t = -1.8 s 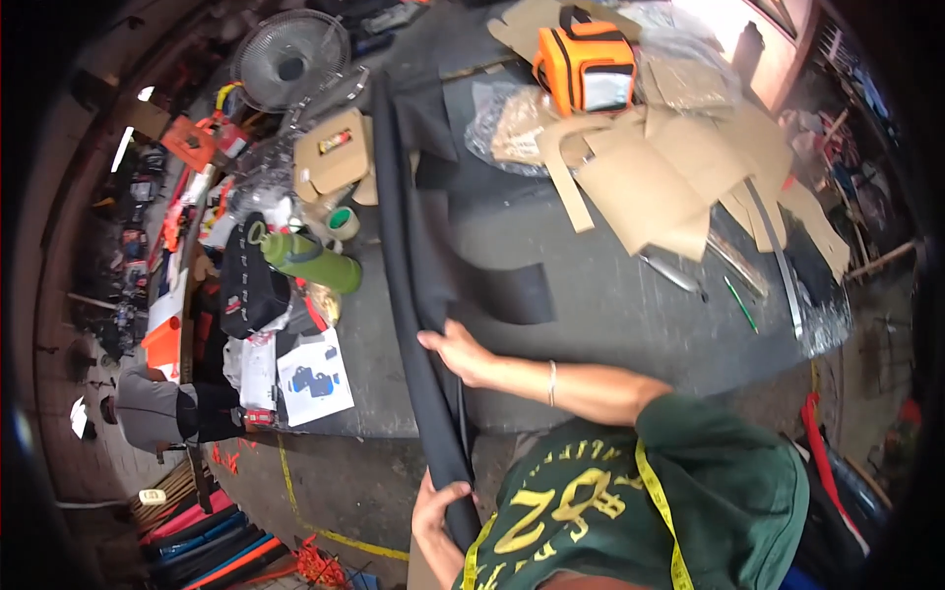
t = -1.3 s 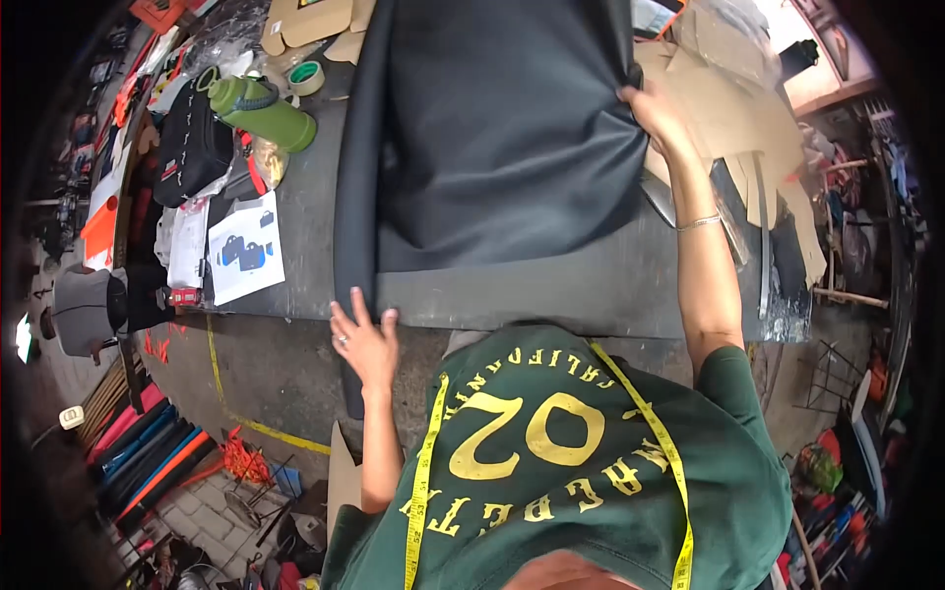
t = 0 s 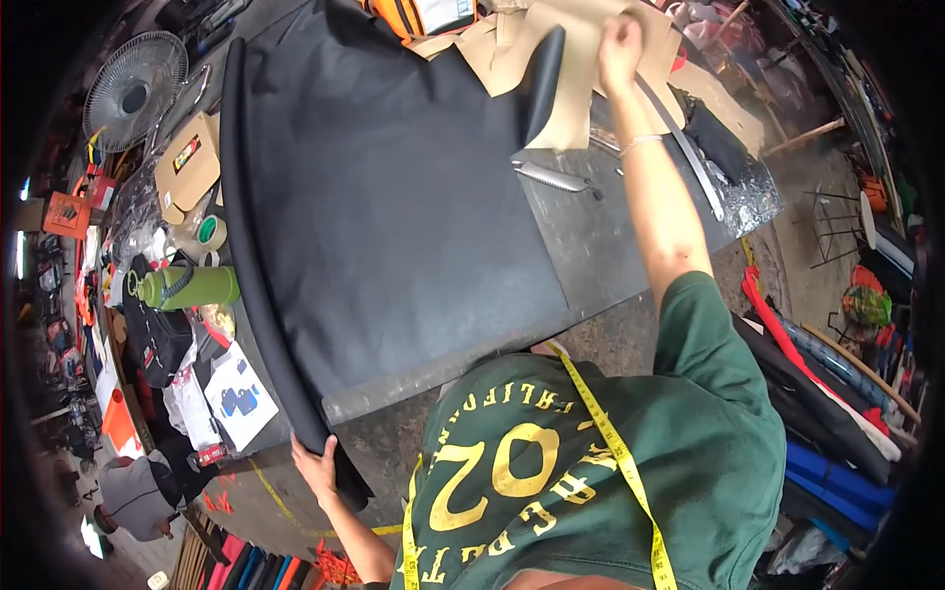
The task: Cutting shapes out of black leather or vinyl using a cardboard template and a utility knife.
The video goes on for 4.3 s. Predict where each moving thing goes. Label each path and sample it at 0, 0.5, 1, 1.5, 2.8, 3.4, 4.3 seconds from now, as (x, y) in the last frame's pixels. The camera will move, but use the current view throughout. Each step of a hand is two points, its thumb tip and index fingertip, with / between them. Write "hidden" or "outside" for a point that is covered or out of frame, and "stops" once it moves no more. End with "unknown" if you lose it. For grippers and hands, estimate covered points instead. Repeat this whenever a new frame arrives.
roll of black vinyl: (384, 221) (360, 190) stops
rectangular cardboard template: (591, 44) (507, 118) (428, 260) (474, 265) (421, 297) stops
silver utility knife: (551, 176) (551, 176) (551, 176) (575, 188) (342, 255) (301, 267) (467, 190)
left hand: (337, 432)/(301, 428) (487, 253)/(363, 202) (349, 346)/(355, 309) (452, 269)/(427, 240) (458, 291)/(404, 263) (473, 288)/(398, 270) (453, 300)/(379, 283)
right hand: (618, 25)/(626, 25) (516, 171)/(501, 163) (592, 214)/(598, 211) (580, 185)/(580, 168) (361, 247)/(364, 234) (318, 258)/(322, 246) (499, 177)/(499, 164)

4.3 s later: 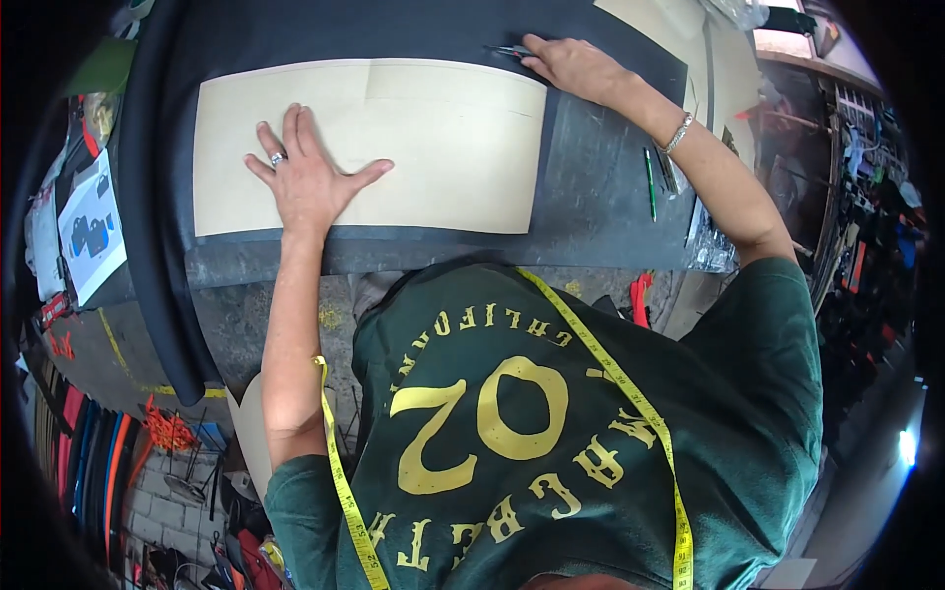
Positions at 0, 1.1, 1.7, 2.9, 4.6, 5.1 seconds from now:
roll of black vinyl: (295, 37) (295, 37) (295, 37) (295, 37) (394, 56) (382, 63)
rectangular cardboard template: (366, 147) (461, 98) (475, 106) (449, 104) (726, 65) (781, 84)
silver utility knife: (517, 52) (219, 119) (209, 70) (662, 161) (832, 115) (836, 123)
cut black vinyl panel: hidden hidden hidden (427, 182) (734, 146) (748, 119)
left hand: (390, 166)/(306, 109) (410, 91)/(424, 67) (421, 102)/(444, 72) (407, 145)/(412, 69) (194, 334)/(149, 321) (196, 338)/(158, 328)
right hand: (530, 59)/(534, 47) (292, 97)/(296, 56) (290, 58)/(302, 30) (586, 121)/(598, 136) (816, 99)/(818, 100) (821, 98)/(835, 95)

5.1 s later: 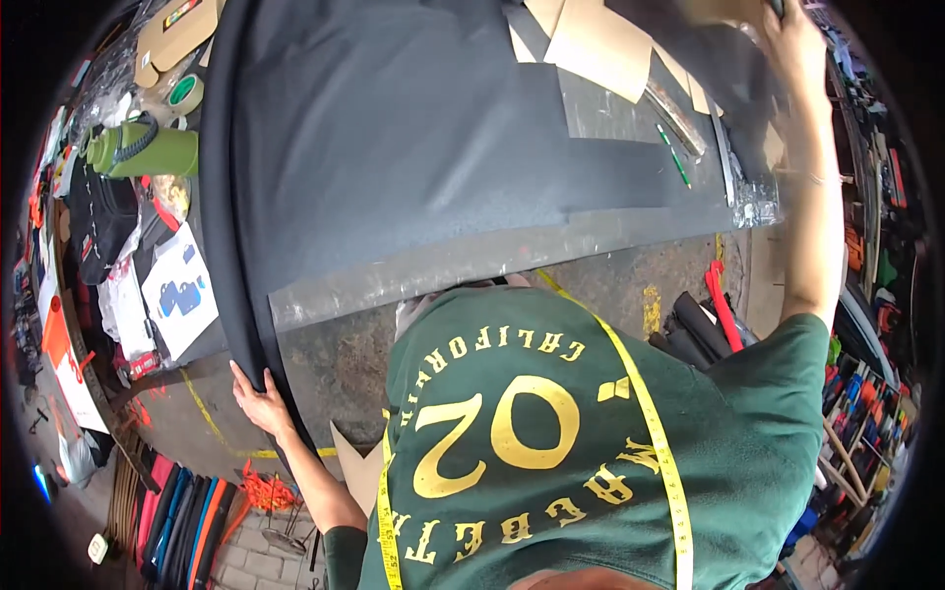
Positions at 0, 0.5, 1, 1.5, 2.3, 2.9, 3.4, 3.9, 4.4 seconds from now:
roll of black vinyl: (384, 140) (403, 180) (403, 180) (389, 36) (225, 226) stops
rectangular cardboard template: (723, 9) (496, 31) (432, 184) (385, 176) (386, 178) (391, 191) (386, 193) (394, 190) (397, 187)
silver utility knife: (777, 7) (671, 52) (575, 112) (514, 21) (509, 29) (447, 116) (454, 105) (272, 140) (295, 130)
left hand: (268, 372)/(235, 361) (349, 254)/(237, 211) (454, 202)/(425, 154) (393, 198)/(356, 152) (411, 189)/(367, 139) (416, 203)/(371, 150) (432, 196)/(382, 143) (411, 189)/(331, 158) (415, 190)/(318, 169)
right hand: outside outside (572, 123)/(582, 125) (518, 56)/(530, 44) (489, 37)/(507, 25) (457, 144)/(461, 105) (459, 132)/(463, 96) (286, 141)/(284, 126) (306, 124)/(308, 115)

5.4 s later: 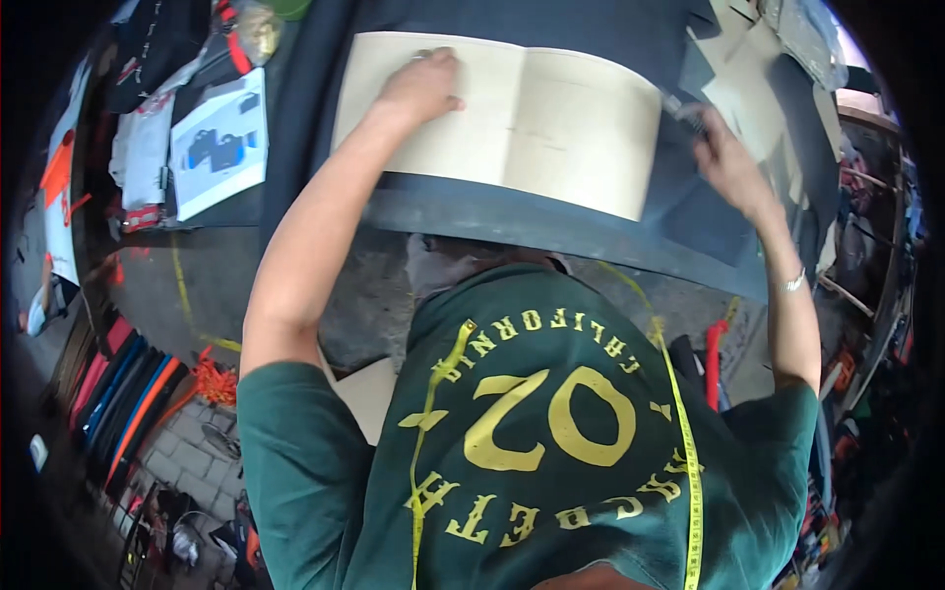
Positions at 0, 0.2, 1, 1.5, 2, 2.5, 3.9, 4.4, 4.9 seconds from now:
roll of black vinyl: (310, 88) (310, 88) (310, 88) (310, 88) (310, 88) (310, 88) (310, 88) outside outside
rectangular cardboard template: (509, 118) (551, 103) (615, 99) (620, 102) (603, 83) (565, 78) (832, 57) (775, 36) (775, 36)
silver utility knife: (684, 114) (535, 167) outside (395, 152) (534, 225) (735, 209) hidden (801, 111) (748, 61)
cut black vinyl panel: hidden hidden hidden hidden hidden (646, 177) hidden (842, 73) (850, 82)
left hand: (460, 105)/(458, 60) (519, 80)/(551, 40) (571, 48)/(595, 30) (567, 61)/(606, 29) (587, 60)/(581, 18) (581, 54)/outside unknown
right hand: (699, 143)/(696, 120) (561, 195)/(552, 156) (420, 19)/outside (400, 213)/(407, 161) (541, 246)/(552, 217) (727, 212)/(730, 224) unknown

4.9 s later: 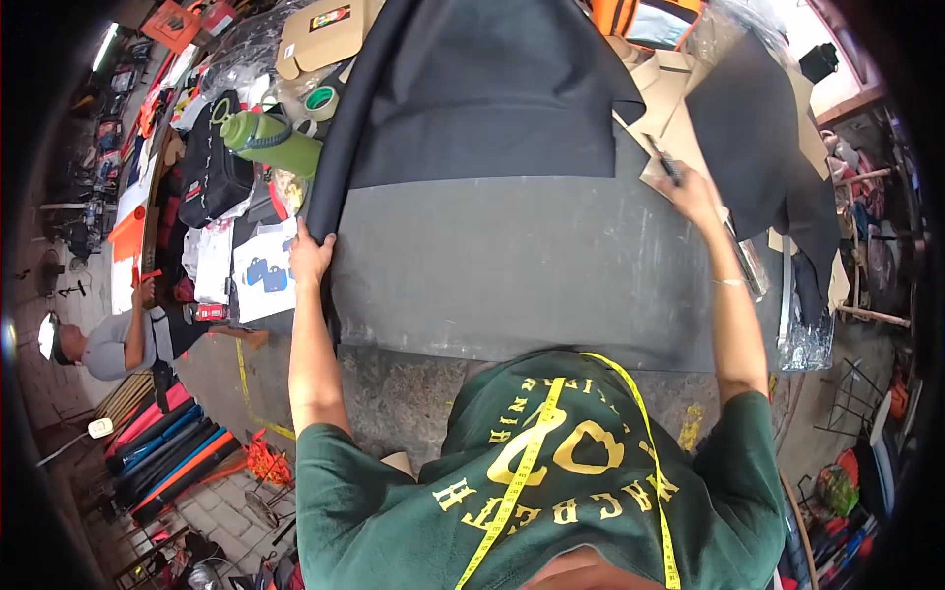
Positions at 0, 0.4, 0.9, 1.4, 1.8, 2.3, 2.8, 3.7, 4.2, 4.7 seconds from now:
roll of black vinyl: (458, 103) (466, 109) (481, 183) (467, 177) (477, 181) (480, 184) (477, 195) (480, 227) (495, 174) (481, 197)
silver utility knife: (664, 162) (604, 131) (652, 265) (612, 223) (668, 241) (627, 83) (649, 121) (685, 202) (708, 190) (671, 208)
U-shaped cardboard template: hidden hidden (637, 61) (637, 61) (637, 61) (646, 61) (614, 64) (452, 200) (495, 218) (488, 272)
left hand: (335, 237)/(302, 219) (370, 239)/(341, 197) (330, 330)/(303, 294) (327, 327)/(299, 295) (320, 335)/(292, 301) (325, 333)/(294, 300) (323, 315)/(297, 284) (345, 239)/(340, 236) (386, 217)/(376, 213) (363, 200)/(363, 187)
right hand: (659, 181)/(669, 171) (608, 150)/(616, 141) (649, 257)/(645, 250) (627, 223)/(629, 183) (664, 249)/(672, 239) (625, 92)/(631, 94) (651, 6)/outside (662, 209)/(688, 216) (697, 208)/(710, 206) (660, 215)/(685, 224)

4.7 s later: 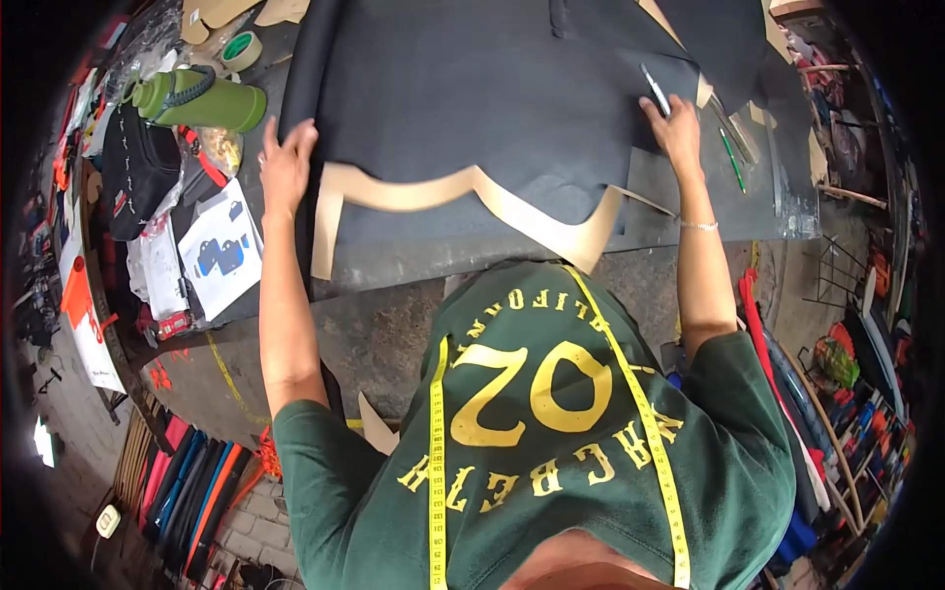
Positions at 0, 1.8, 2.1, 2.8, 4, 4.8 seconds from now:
roll of black vinyl: (458, 96) (462, 182) stops
silver utility knife: (656, 91) (490, 238) (518, 211) (593, 243) (615, 104) (588, 97)
U-shaped cardboard template: (472, 178) (455, 252) (459, 214) (477, 134) (468, 88) (465, 82)
left hand: (315, 131)/(311, 119) (332, 251)/(355, 196) (374, 203)/(371, 196) (355, 120)/(353, 128) (422, 111)/(397, 79) (409, 104)/(368, 77)
right hand: (646, 98)/(671, 107) (511, 248)/(511, 225) (525, 243)/(529, 205) (608, 239)/(608, 226) (602, 103)/(607, 100) (591, 104)/(595, 101)

